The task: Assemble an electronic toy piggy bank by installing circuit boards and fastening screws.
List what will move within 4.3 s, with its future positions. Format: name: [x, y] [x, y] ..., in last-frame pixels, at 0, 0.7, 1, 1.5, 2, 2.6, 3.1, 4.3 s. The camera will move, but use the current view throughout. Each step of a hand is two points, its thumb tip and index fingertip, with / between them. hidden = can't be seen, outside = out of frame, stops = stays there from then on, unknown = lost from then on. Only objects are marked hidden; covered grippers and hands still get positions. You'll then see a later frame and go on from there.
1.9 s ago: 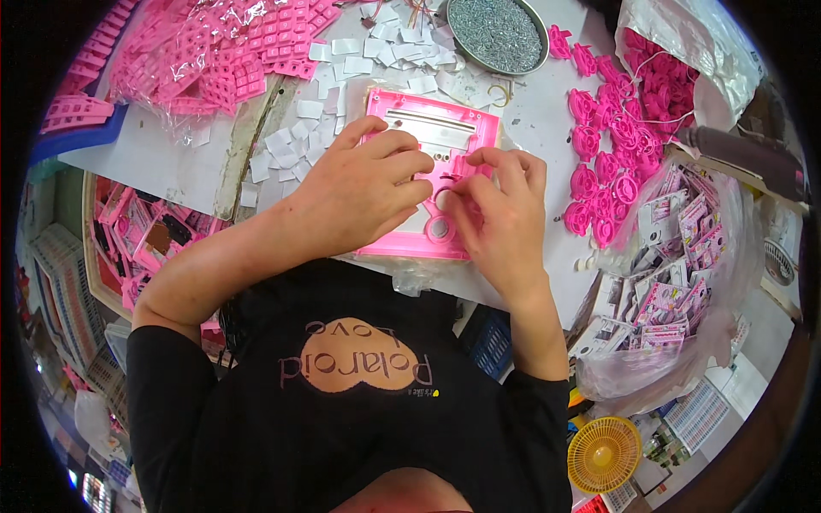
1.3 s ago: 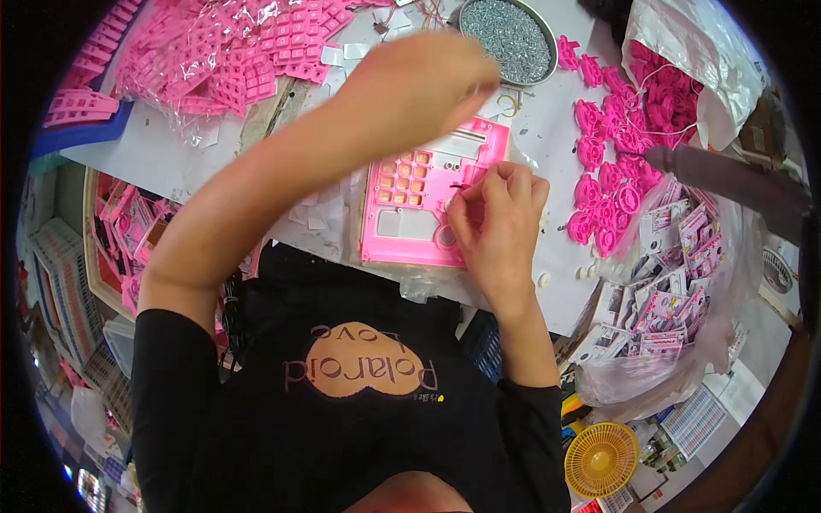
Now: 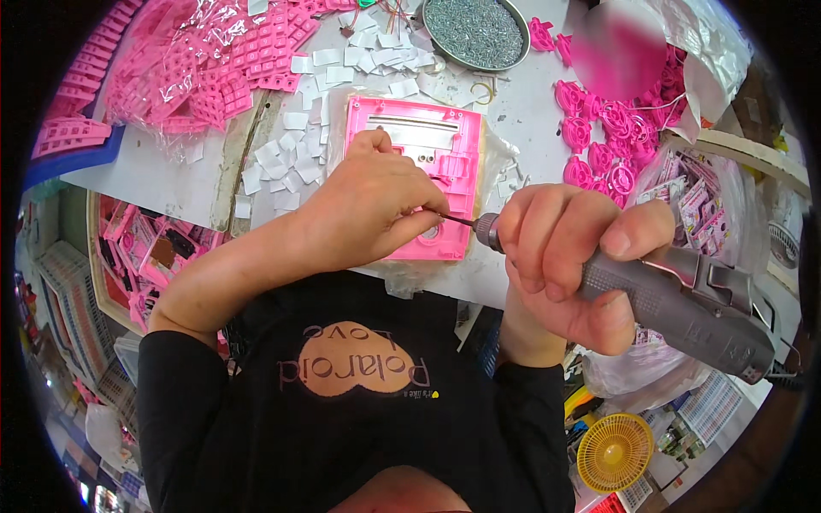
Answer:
gray electric screwdriver: [648, 292] [587, 248] [566, 224] [685, 231] [677, 204] [684, 204] [717, 105] [717, 105]
pink button keypad: hidden hidden outside outside outside outside [362, 169] [370, 172]
left hand: [427, 219]/[436, 217] [411, 220]/[411, 214] [406, 228]/[414, 219] outside [305, 2]/outside outside [330, 172]/[344, 157] [276, 137]/[274, 124]
right hand: [618, 326]/[634, 245] [484, 228]/[501, 193] [475, 219]/[482, 178] [653, 220]/[647, 148] [641, 189]/[632, 131] [633, 185]/[632, 137] [423, 212]/[508, 157] [383, 193]/[378, 140]

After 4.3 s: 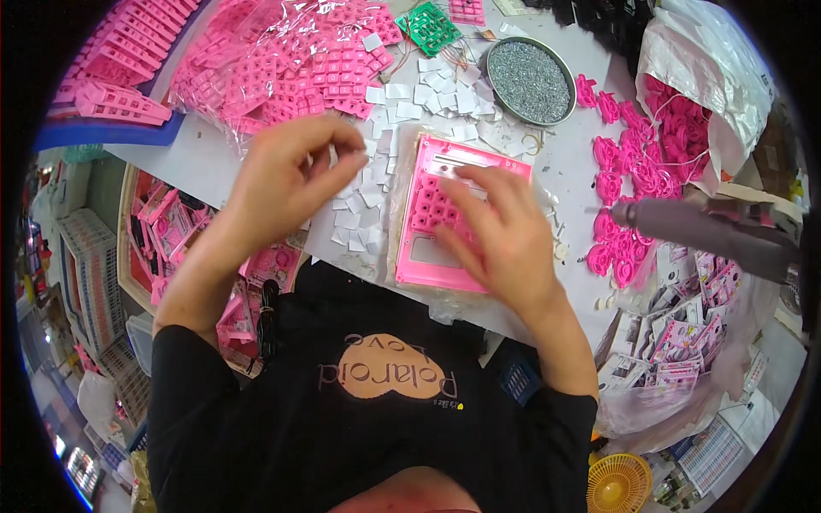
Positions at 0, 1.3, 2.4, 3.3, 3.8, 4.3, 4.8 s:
green and brown circuit board with wires: [428, 27] [437, 86] [358, 148] [446, 263] [469, 239] [446, 209] [446, 202]
left hand: [358, 160]/[358, 147] [376, 85]/[406, 64] [318, 142]/[389, 146] [424, 282]/[439, 265] [415, 317]/[422, 307] [393, 288]/[401, 242] [411, 280]/[426, 234]
right hand: [441, 227]/[447, 179] [479, 179]/[444, 139] [455, 163]/[431, 160] [490, 314]/[503, 257] [480, 235]/[474, 208] [461, 205]/[470, 167] [444, 262]/[446, 211]

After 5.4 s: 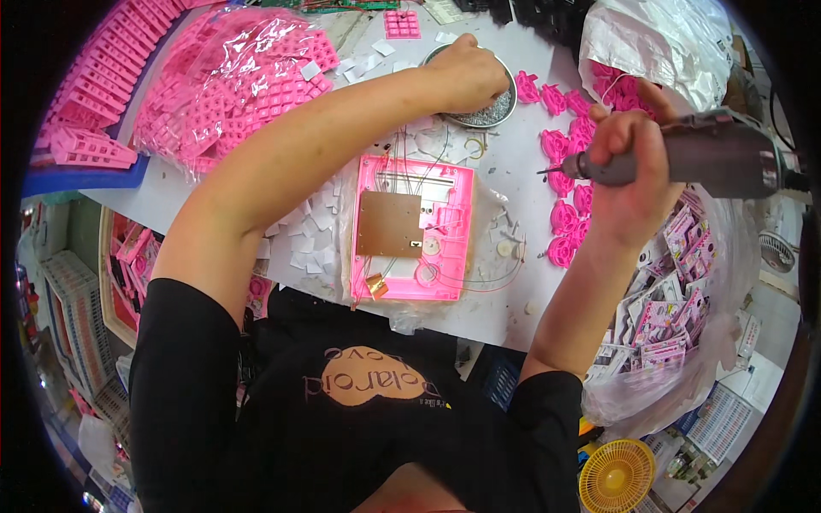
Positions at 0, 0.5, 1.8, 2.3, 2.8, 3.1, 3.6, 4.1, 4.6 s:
gray electric screwdriver: [680, 156] [658, 202] [538, 220] [581, 280] [541, 269] [528, 277] [571, 276] [549, 282] [537, 211]
left hand: [486, 102]/[482, 96] [449, 191]/[440, 179] [386, 258]/[380, 250] [400, 252]/[405, 241] [465, 76]/[462, 77] [465, 71]/[460, 73] [391, 219]/[392, 211] [374, 259]/[369, 248] [371, 263]/[368, 244]
right hand: [647, 128]/[644, 84] [602, 180]/[621, 136] [426, 190]/[453, 172] [508, 306]/[508, 241] [432, 270]/[454, 220] [404, 270]/[429, 235] [458, 293]/[462, 230] [424, 316]/[427, 243] [401, 198]/[412, 160]

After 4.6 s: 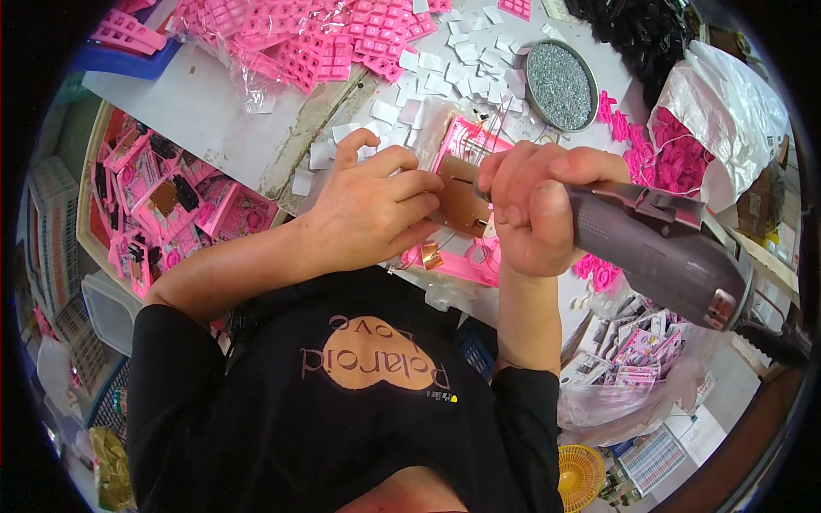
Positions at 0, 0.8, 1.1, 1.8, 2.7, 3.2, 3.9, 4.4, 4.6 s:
gray electric screwdriver: [629, 241] [633, 261] [625, 224] [663, 203] [746, 232] stops
left hand: [420, 228]/[425, 208] [433, 198]/[432, 188] [422, 243]/[428, 217] [393, 270]/[408, 232] [426, 224]/[437, 211] [434, 220]/[441, 211] [441, 219]/[442, 213] [443, 219]/[453, 219] [439, 215]/[448, 211]
right hand: [546, 192]/[566, 159] [552, 223]/[576, 185] [527, 176]/[553, 153] [585, 155]/[637, 96] [461, 218]/[461, 215] [460, 222]/[459, 220] [464, 218]/[465, 217] [466, 229]/[470, 216] [462, 232]/[466, 222]

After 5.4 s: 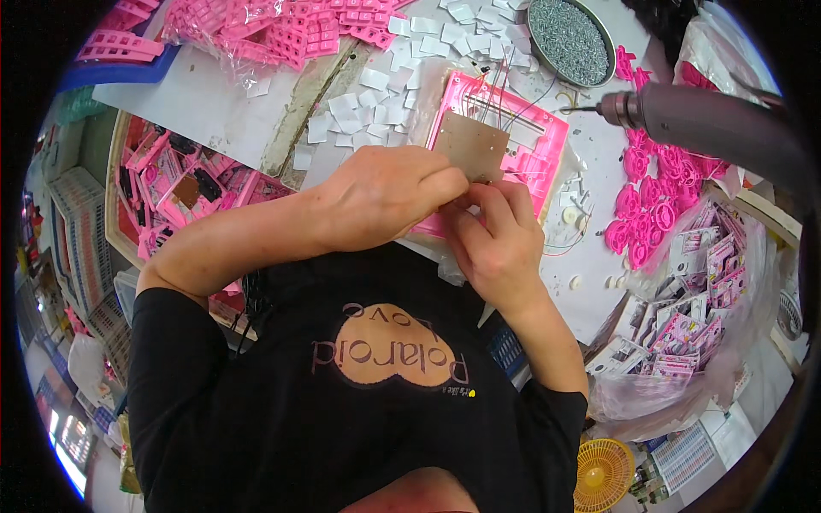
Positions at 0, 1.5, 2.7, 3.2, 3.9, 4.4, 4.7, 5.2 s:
left hand: [436, 204]/[449, 189] [436, 171]/[459, 145] [398, 230]/[433, 205] [425, 253]/[459, 239] [458, 263]/[495, 247] [460, 261]/[490, 243] [473, 180]/[481, 156] [482, 91]/[502, 70]
right hand: [454, 220]/[451, 204] [450, 245]/[443, 203] [501, 261]/[503, 249] [503, 255]/[508, 245] [524, 218]/[528, 199] [491, 115]/[502, 121] [530, 111]/[533, 120] [453, 170]/[456, 145]

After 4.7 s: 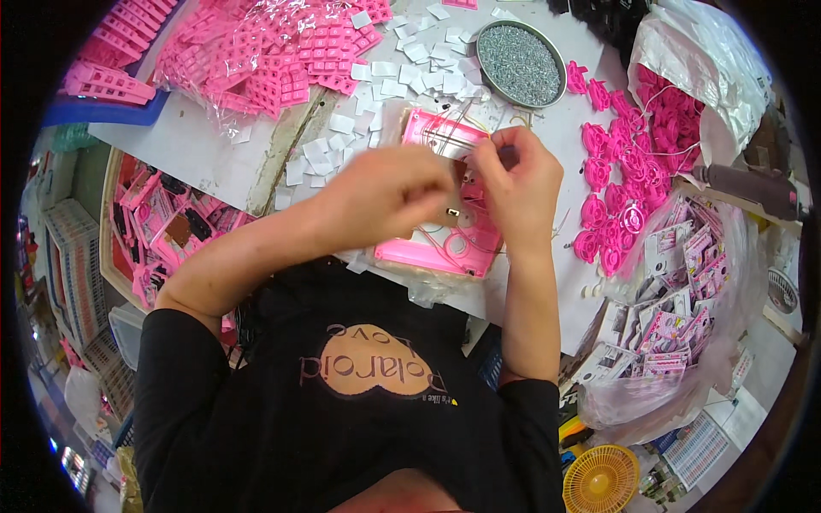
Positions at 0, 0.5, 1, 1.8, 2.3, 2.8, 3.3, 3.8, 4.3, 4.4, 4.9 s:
left hand: [435, 209]/[441, 187] [439, 126]/[455, 104] [431, 190]/[455, 182] [456, 160]/[458, 154] [453, 186]/[455, 175] [456, 157]/[449, 151] [453, 154]/[446, 148] [470, 147]/[468, 139] [438, 128]/[440, 116] [440, 139]/[444, 128] [443, 155]/[443, 147]
right hand: [484, 139]/[489, 147] [418, 202]/[417, 178] [489, 137]/[477, 110] [468, 207]/[478, 205] [483, 197]/[488, 190] [477, 175]/[483, 168] [483, 202]/[473, 179] [478, 212]/[465, 169] [483, 190]/[480, 164] [473, 163]/[479, 149] [466, 177]/[470, 139]

